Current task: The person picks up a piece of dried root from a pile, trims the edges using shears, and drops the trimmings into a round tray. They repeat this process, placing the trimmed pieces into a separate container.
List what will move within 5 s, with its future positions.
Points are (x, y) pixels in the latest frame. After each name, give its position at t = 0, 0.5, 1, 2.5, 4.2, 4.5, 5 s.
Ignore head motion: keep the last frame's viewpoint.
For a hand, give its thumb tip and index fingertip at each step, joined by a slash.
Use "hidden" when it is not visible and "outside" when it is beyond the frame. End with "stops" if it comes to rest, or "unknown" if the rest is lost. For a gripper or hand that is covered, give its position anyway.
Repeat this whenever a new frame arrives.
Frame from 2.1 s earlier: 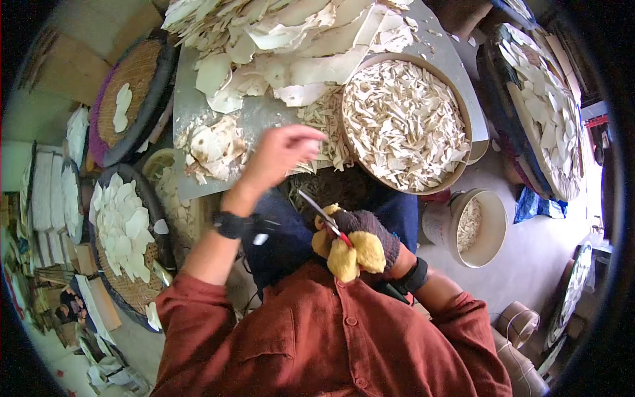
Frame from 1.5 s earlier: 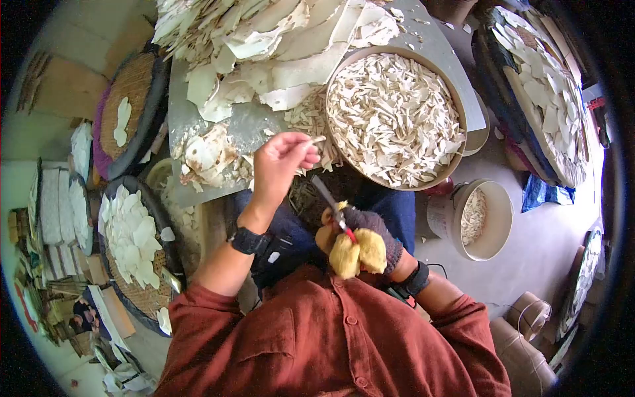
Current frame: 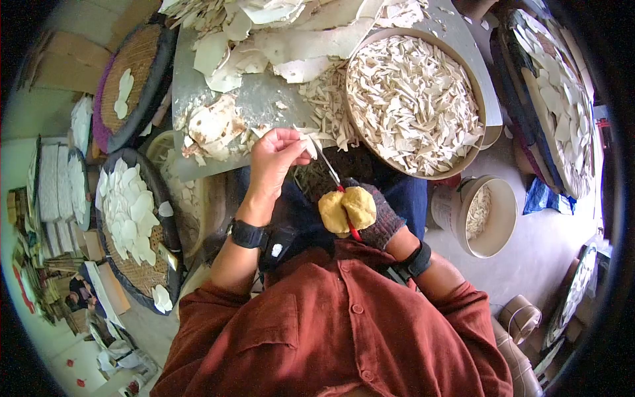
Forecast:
shears with yellow padded handles: (341, 191) (374, 194) (356, 197) (340, 197) (353, 171) (333, 161) (329, 170)
small round root slice with brown edge: hidden hidden hidden (212, 192) (281, 59) (279, 113) (288, 132)
left hand: (303, 140)/(300, 137) (333, 107)/(333, 91) (254, 50)/(257, 46) (200, 203)/(198, 193) (268, 69)/(257, 58) (275, 124)/(258, 111) (285, 140)/(268, 120)
right hand: (335, 221)/(335, 206) (354, 212)/(351, 196) (345, 199)/(337, 193) (336, 202)/(328, 200) (354, 172)/(339, 178) (347, 177)/(328, 167) (318, 190)/(310, 179)

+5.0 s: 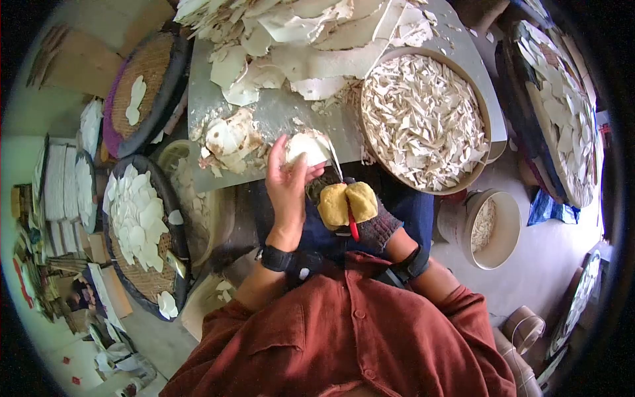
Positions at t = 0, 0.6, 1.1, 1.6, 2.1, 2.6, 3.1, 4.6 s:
shears with yellow padded handles: (343, 186) (342, 191) (339, 197) (343, 195) (339, 192) (341, 196) (342, 189) (343, 204)
small round root slice with brown edge: (307, 149) (309, 157) (311, 161) (310, 162) (309, 161) (305, 158) (308, 152) hidden
left hand: (304, 157)/(288, 137) (303, 159)/(292, 137) (303, 161)/(298, 142) (303, 160)/(297, 141) (303, 161)/(292, 145) (301, 158)/(294, 144) (306, 151)/(301, 138) (220, 88)/(218, 83)
right hand: (333, 204)/(324, 194) (349, 188)/(334, 189) (341, 207)/(330, 203) (341, 211)/(331, 207) (333, 210)/(323, 204) (333, 218)/(326, 211) (341, 203)/(330, 202) (344, 216)/(339, 214)

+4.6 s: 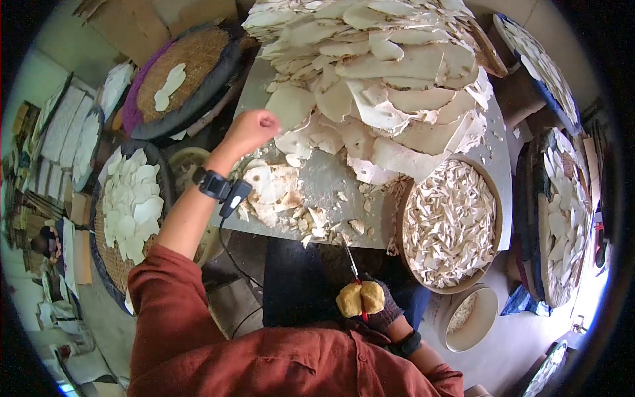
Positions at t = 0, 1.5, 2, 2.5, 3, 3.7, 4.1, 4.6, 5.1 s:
shears with yellow padded handles: (357, 282) (391, 279) (392, 275) (374, 276) (369, 272) (366, 268) (374, 268) (369, 265) (372, 270)
large white root slice: hidden (367, 230) (373, 245) (348, 239) (343, 244) (344, 230) (347, 234) stops
left hand: (280, 134)/(277, 125) (353, 252)/(337, 225) (365, 272)/(335, 234) (347, 256)/(326, 222) (341, 259)/(321, 224) (341, 247)/(319, 219) (343, 250)/(321, 217) (345, 249)/(322, 215) (342, 246)/(329, 210)
right hand: (355, 293)/(351, 289) (390, 288)/(380, 281) (394, 283)/(385, 274) (353, 298)/(354, 285) (355, 287)/(354, 280) (350, 285)/(348, 273) (357, 294)/(357, 276) (359, 280)/(354, 272) (357, 296)/(355, 279)

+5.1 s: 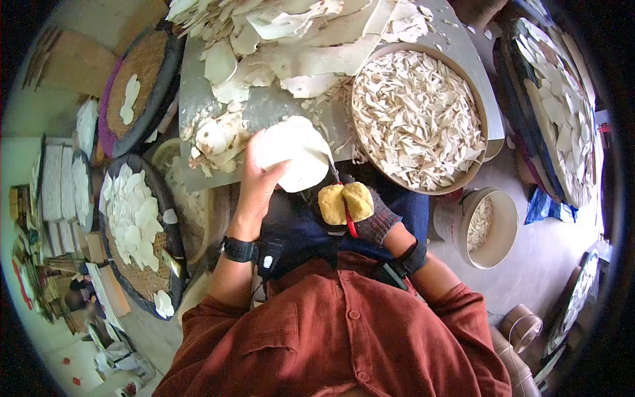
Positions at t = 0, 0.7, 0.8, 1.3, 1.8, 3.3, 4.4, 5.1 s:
shears with yellow padded handles: (340, 185) (344, 191) (339, 192) (342, 196) (345, 182) (337, 190) (339, 204) (351, 191)
large white root slice: (293, 153) (265, 145) (266, 142) (275, 147) (286, 154) (297, 168) (283, 166) (287, 150)
left hand: (289, 163)/(267, 133) (267, 156)/(267, 137) (265, 152)/(269, 146) (276, 161)/(277, 153) (286, 173)/(278, 155) (279, 174)/(270, 145) (254, 164)/(251, 145) (264, 177)/(248, 149)
right hand: (331, 217)/(326, 200) (349, 201)/(340, 204) (344, 208)/(334, 207) (346, 212)/(329, 208) (329, 204)/(327, 190) (330, 217)/(323, 209) (338, 215)/(334, 216) (361, 196)/(349, 195)

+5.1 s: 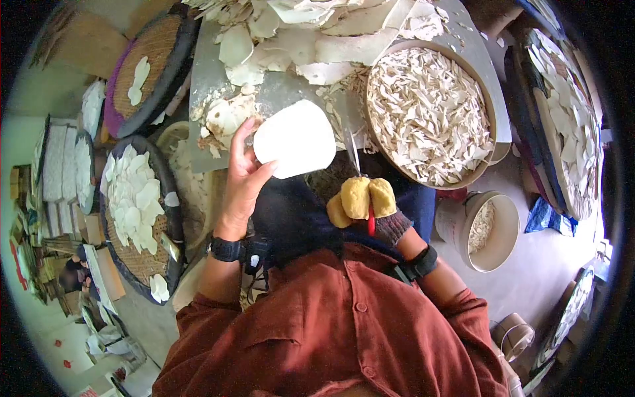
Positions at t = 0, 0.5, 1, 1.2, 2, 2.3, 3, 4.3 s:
shears with yellow padded handles: (361, 180) (354, 175) (348, 184) (348, 189) (341, 191) (347, 184) (362, 185) (338, 196)
large white root slice: (295, 139) (307, 152) (301, 152) (300, 158) (146, 70) stops
small pointed root chip: hidden hidden hidden hidden hidden (282, 85) (344, 130) hidden
left hand: (277, 156)/(263, 128) (285, 154)/(273, 128) (277, 140)/(274, 115) (272, 143)/(272, 120) (263, 62)/(264, 61) (280, 87)/(280, 87) (342, 136)/(341, 127) (289, 81)/(287, 80)
right hand: (371, 184)/(359, 183) (366, 173)/(354, 172) (356, 179)/(342, 186) (356, 186)/(340, 193) (347, 192)/(338, 193) (354, 197)/(342, 203) (354, 200)/(346, 194) (337, 218)/(335, 200)

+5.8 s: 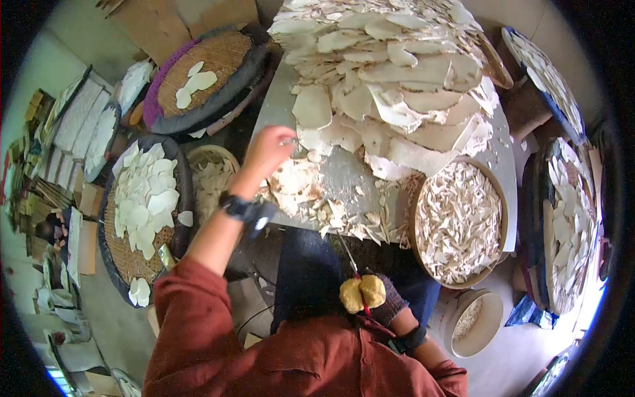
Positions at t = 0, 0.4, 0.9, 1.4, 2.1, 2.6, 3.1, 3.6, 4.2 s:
shears with yellow padded handles: (357, 276) (362, 277) (385, 269) (390, 271) (390, 274) (380, 267) (375, 258) (371, 248) (376, 248)
oblong white root slice: (313, 106) (310, 103) (329, 198) (357, 207) (347, 211) (369, 219) (363, 214) (358, 218) (347, 232)
left hand: (291, 147)/(292, 134) (304, 110)/(304, 104) (305, 176)/(310, 173) (339, 212)/(345, 199) (334, 231)/(326, 205) (358, 234)/(351, 206) (355, 223)/(352, 197) (350, 222)/(348, 198) (354, 235)/(355, 209)
right hand: (353, 295)/(351, 291) (363, 285)/(359, 282) (391, 283)/(381, 280) (395, 278)/(385, 274) (392, 281)/(384, 281) (386, 267)/(376, 267) (368, 276)/(359, 269) (357, 273)/(353, 259) (376, 261)/(370, 255)

